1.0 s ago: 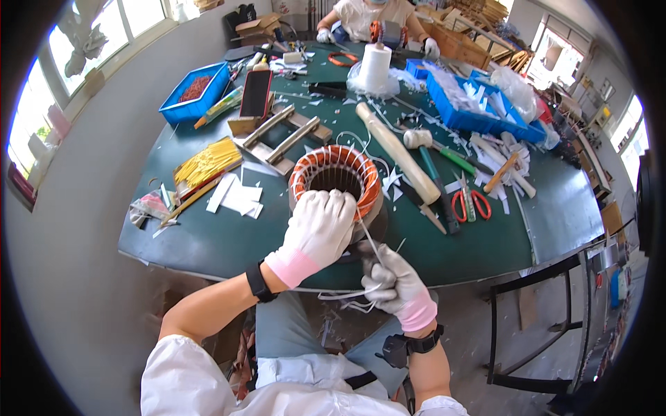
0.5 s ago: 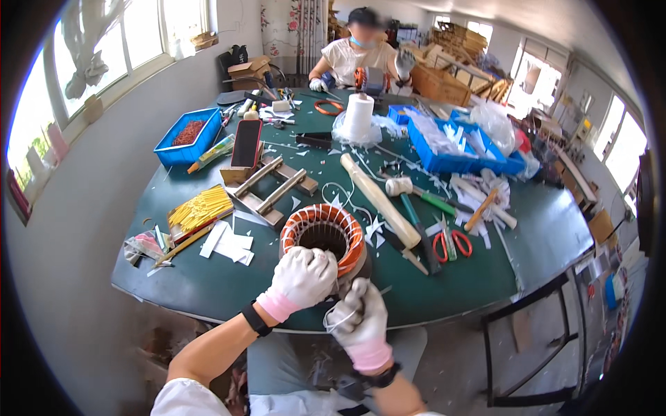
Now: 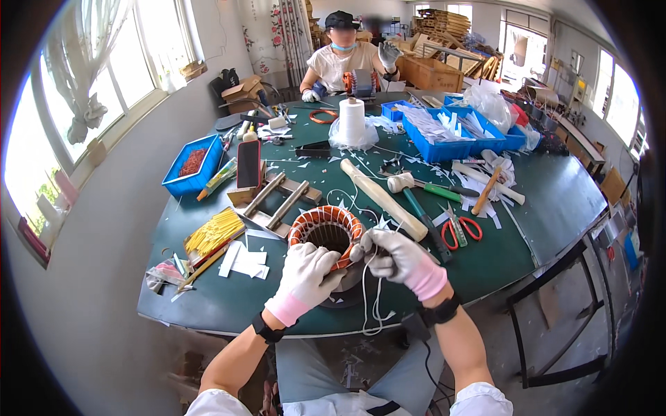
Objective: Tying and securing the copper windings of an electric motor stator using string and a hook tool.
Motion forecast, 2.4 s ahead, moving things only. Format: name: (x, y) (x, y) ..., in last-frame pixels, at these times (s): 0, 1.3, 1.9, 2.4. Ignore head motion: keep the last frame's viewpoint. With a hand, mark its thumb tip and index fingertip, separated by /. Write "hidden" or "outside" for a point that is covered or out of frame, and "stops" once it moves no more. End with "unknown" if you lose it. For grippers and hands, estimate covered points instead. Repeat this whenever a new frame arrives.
white binding string: (369, 296) (340, 314) (331, 299) (380, 320)
left hand: (337, 274)/(335, 258) (336, 278)/(331, 259) (339, 264)/(325, 242) (337, 282)/(345, 273)
right hand: (373, 232)/(367, 248) (352, 279)/(358, 273) (343, 276)/(336, 251) (504, 295)/(498, 288)

